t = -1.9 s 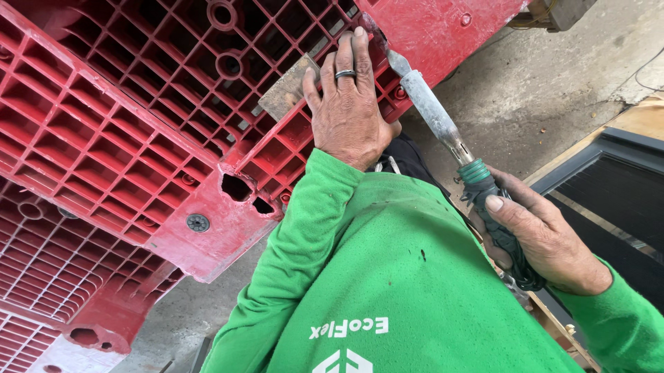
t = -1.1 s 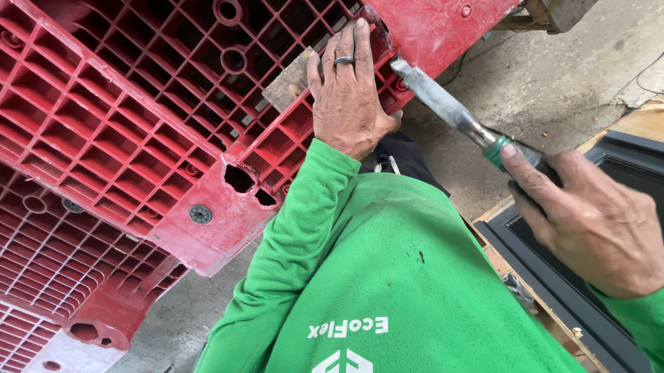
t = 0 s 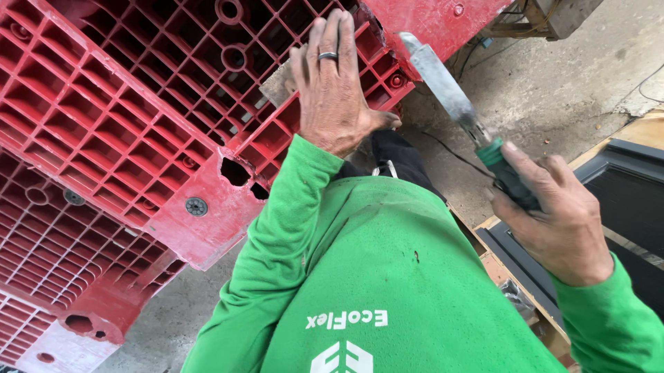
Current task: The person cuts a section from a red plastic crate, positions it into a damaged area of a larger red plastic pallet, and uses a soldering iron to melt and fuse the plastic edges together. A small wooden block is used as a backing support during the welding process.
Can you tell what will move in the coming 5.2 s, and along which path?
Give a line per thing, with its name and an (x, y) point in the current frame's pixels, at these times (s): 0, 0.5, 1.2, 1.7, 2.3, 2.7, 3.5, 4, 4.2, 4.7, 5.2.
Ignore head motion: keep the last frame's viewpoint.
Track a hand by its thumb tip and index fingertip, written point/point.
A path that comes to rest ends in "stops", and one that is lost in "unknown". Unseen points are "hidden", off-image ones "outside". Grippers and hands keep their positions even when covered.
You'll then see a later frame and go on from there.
soldering iron with green handle: (480, 138) (461, 105) (456, 107) (451, 108) (447, 126) (450, 117) (444, 119) (445, 116) (444, 116) (446, 115) (465, 140)
left hand: (399, 124)/(343, 17) (394, 119)/(346, 22) (366, 87)/(347, 17) (348, 61)/(350, 33) stops
right hand: (498, 199)/(511, 143) (497, 162)/(478, 117) (486, 162)/(477, 108) (473, 165)/(473, 113) (472, 180)/(468, 134) (479, 169)/(468, 122) (466, 176)/(461, 126) (466, 176)/(460, 122) (465, 174)/(462, 124) (466, 172)/(461, 125) (485, 196)/(488, 153)

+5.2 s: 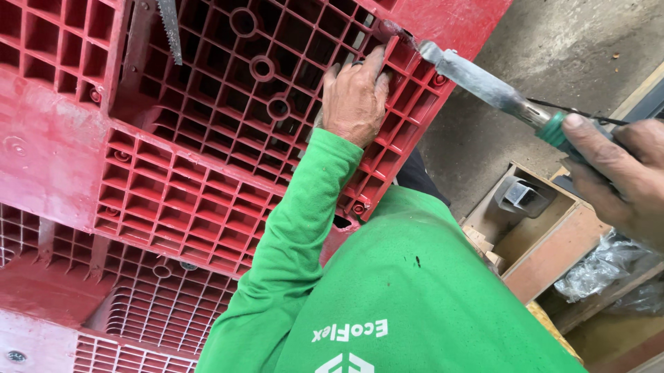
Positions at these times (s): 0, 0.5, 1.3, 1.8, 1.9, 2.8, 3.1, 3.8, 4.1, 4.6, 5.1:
soldering iron with green handle: (535, 117) (508, 111) (509, 99) (515, 93) (511, 91) (497, 103) (493, 93) (485, 101) (479, 97) (499, 80) (495, 93)
right hand: (577, 167)/(568, 125) (546, 160)/(534, 116) (559, 139)/(536, 97) (567, 148)/(554, 86) (563, 146)/(548, 84) (540, 161)/(513, 111) (537, 149)/(511, 100) (502, 132)/(550, 162) (490, 121)/(537, 165) (559, 137)/(514, 100) (522, 115)/(564, 123)

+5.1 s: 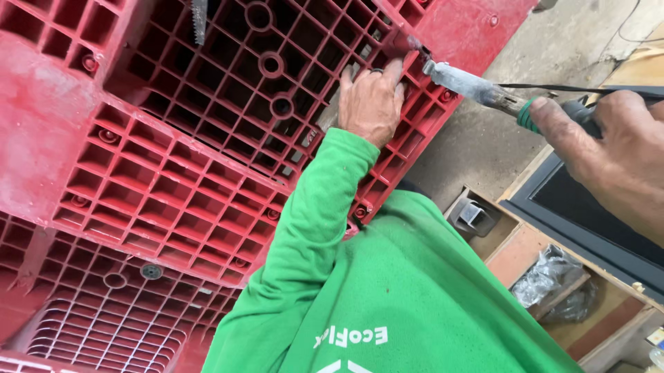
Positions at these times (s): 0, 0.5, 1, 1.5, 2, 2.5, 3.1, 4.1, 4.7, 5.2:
soldering iron with green handle: (513, 105) (510, 96) (510, 94) (508, 96) (572, 75) (532, 99) (521, 93) (494, 34) (515, 90) (519, 107)
right hand: (539, 124)/(568, 135) (537, 102)/(573, 138) (552, 125)/(537, 94) (569, 131)/(545, 91) (596, 143)/(579, 108) (558, 179)/(555, 181) (551, 104)/(582, 143) (550, 55)/(523, 25) (544, 129)/(559, 125) (554, 146)/(555, 132)

